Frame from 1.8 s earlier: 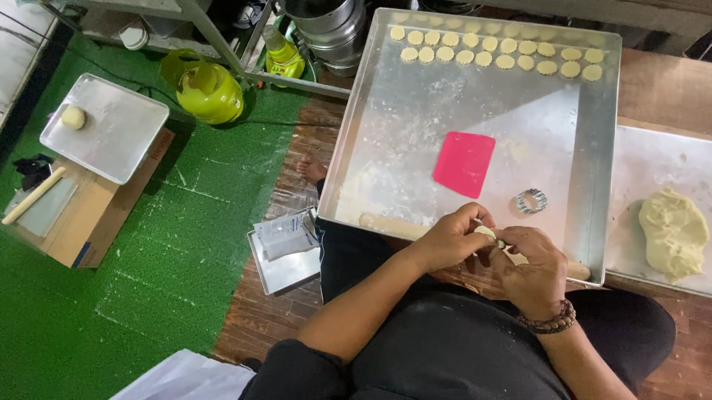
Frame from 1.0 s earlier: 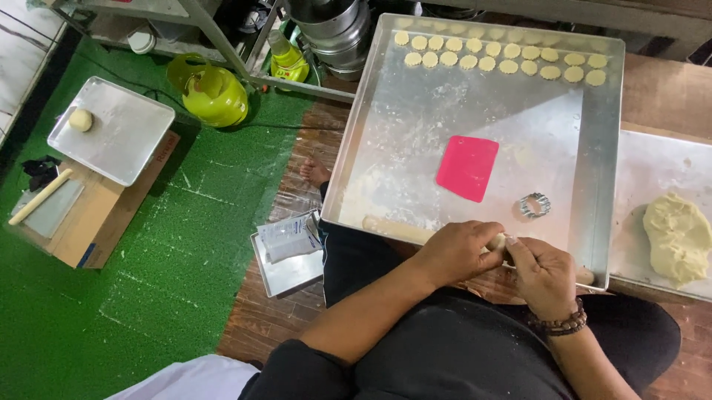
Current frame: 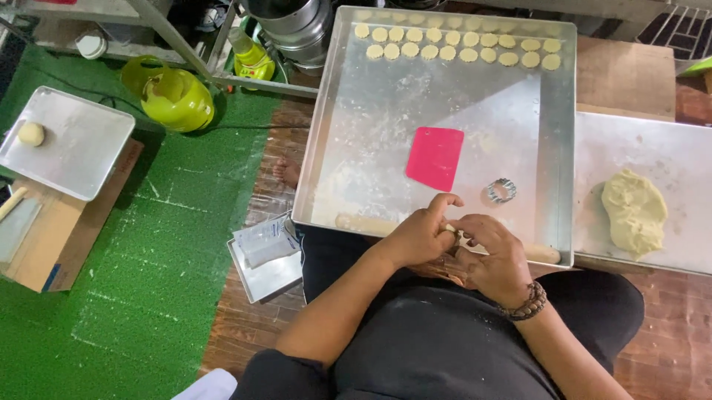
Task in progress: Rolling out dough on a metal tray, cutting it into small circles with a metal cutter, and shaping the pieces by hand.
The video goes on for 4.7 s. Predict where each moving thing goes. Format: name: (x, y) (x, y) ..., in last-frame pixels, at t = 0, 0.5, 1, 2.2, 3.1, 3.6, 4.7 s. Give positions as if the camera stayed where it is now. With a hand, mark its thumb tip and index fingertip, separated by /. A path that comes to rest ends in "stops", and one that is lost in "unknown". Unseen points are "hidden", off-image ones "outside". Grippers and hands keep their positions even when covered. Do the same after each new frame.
small piece of dough: (457, 236) (453, 234) (453, 231) (458, 226) (459, 226) (468, 222) (475, 216)
left hand: (448, 239)/(459, 209) (447, 235)/(451, 225) (452, 232)/(449, 221) (468, 235)/(468, 216) (452, 227)/(465, 217) (462, 224)/(459, 197) (469, 225)/(484, 201)
right hand: (457, 245)/(452, 220) (451, 245)/(458, 229) (456, 241)/(462, 224) (476, 214)/(468, 228) (452, 240)/(467, 216) (467, 230)/(468, 215) (472, 218)/(479, 205)

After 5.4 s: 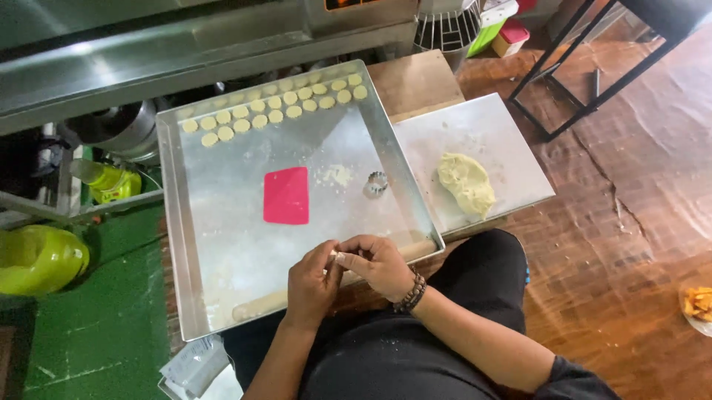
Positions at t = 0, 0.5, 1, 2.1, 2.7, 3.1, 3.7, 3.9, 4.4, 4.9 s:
left hand: (343, 258)/(339, 241) (360, 270)/(343, 234) (341, 257)/(339, 245) (426, 303)/(393, 224) (385, 319)/(377, 220) (426, 311)/(411, 230) (384, 328)/(354, 252) (355, 283)/(320, 222) (413, 303)/(404, 229) (360, 278)/(332, 211)
right hand: (337, 254)/(339, 252) (346, 246)/(350, 239) (342, 253)/(340, 247) (371, 207)/(324, 185) (328, 249)/(296, 229) (362, 227)/(333, 216) (372, 229)/(342, 218) unknown

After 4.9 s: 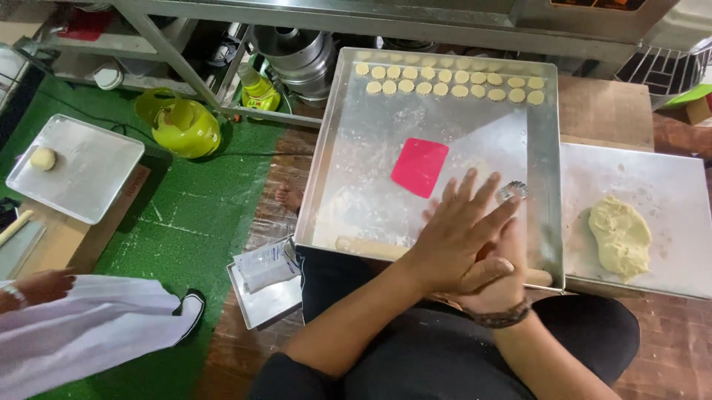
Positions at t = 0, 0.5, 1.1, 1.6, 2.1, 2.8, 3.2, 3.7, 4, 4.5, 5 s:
left hand: (515, 273)/(522, 200) (527, 323)/(553, 246) (517, 302)/(538, 222) (508, 266)/(519, 201) (523, 308)/(537, 230) (519, 298)/(535, 224) (507, 267)/(513, 199) (507, 270)/(509, 202) (454, 220)/(444, 167) (424, 263)/(419, 255) (418, 263)/(422, 253)

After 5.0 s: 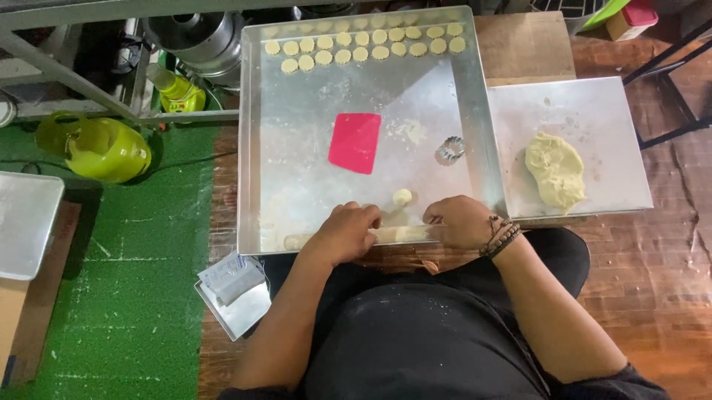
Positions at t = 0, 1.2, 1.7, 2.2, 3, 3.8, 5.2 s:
small piece of dough: (402, 198) (402, 198) (400, 187) (398, 187) (397, 174) (400, 181) (403, 185)
wooden rolling pin: (390, 236) (390, 201) (390, 195) (391, 182) (387, 167) (386, 179) (389, 191)
left hand: (370, 241)/(372, 229) (377, 202)/(374, 187) (374, 162)/(362, 152) (370, 143)/(359, 135) (368, 118)/(360, 113) (376, 142)/(363, 136) (384, 164)/(366, 146)
right hand: (428, 231)/(426, 222) (421, 174)/(420, 157) (416, 163)/(419, 143) (414, 142)/(422, 123) (423, 119)/(426, 108) (414, 143)/(428, 127) (415, 163)/(427, 137)

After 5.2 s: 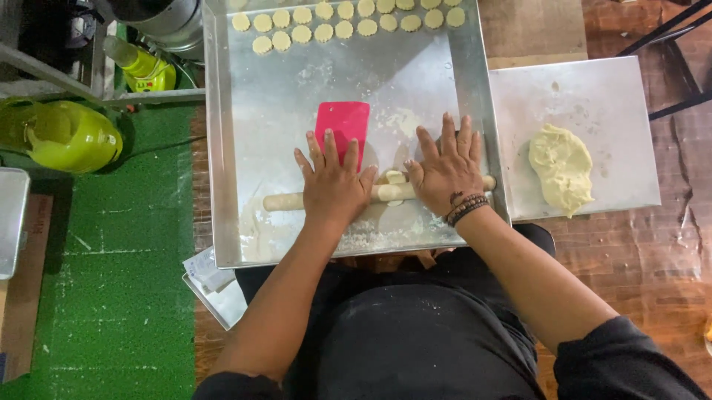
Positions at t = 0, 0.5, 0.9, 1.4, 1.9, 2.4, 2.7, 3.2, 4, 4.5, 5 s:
small piece of dough: (395, 186) (390, 168) (389, 165) (389, 173) (389, 176) (390, 180) stops
wooden rolling pin: (379, 193) (377, 162) (377, 160) (378, 172) (378, 180) (379, 190) (381, 197) (381, 200) (377, 163) (377, 163) (377, 176)
left hand: (374, 166)/(353, 143) (359, 108)/(343, 97) (357, 106)/(342, 96) (362, 131)/(348, 117) (366, 151)/(352, 132) (371, 169)/(353, 147) (371, 179)/(353, 158) (376, 187)/(355, 162) (358, 110)/(341, 95) (356, 111)/(345, 103) (364, 140)/(352, 122)
right hand: (408, 163)/(422, 131) (416, 104)/(426, 88) (414, 100)/(424, 87) (407, 129)/(426, 107) (405, 150)/(424, 124) (407, 165)/(424, 136) (405, 175)/(421, 144) (408, 182)/(421, 149) (415, 99)/(425, 85) (414, 102)/(425, 89) (404, 146)/(422, 121)

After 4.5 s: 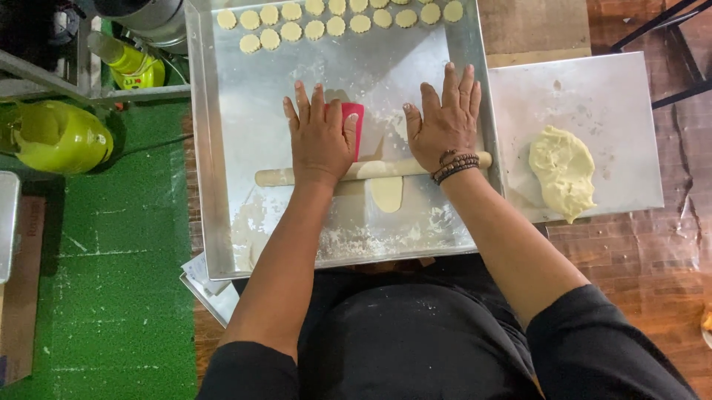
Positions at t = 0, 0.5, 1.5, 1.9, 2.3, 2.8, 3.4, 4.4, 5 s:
wooden rolling pin: (373, 169) (373, 182) (372, 211) (374, 222) (372, 247) stops
fluted metal cutter: (445, 142) (445, 142) (445, 142) (445, 142) (445, 142) (409, 167) (386, 190) stops
left hand: (351, 116)/(338, 107) (359, 146)/(346, 125) (363, 205)/(347, 175) (371, 231)/(346, 198) (371, 234)/(356, 216) (372, 238)/(355, 211) (368, 241)/(353, 209) (367, 239)/(355, 217) (378, 253)/(364, 239)
right hand: (411, 105)/(422, 90) (401, 151)/(420, 124) (399, 203)/(411, 167) (402, 229)/(417, 186) (437, 169)/(439, 151) (406, 174)/(407, 144) (385, 203)/(386, 169) (373, 162)/(372, 133) (417, 245)/(416, 231)

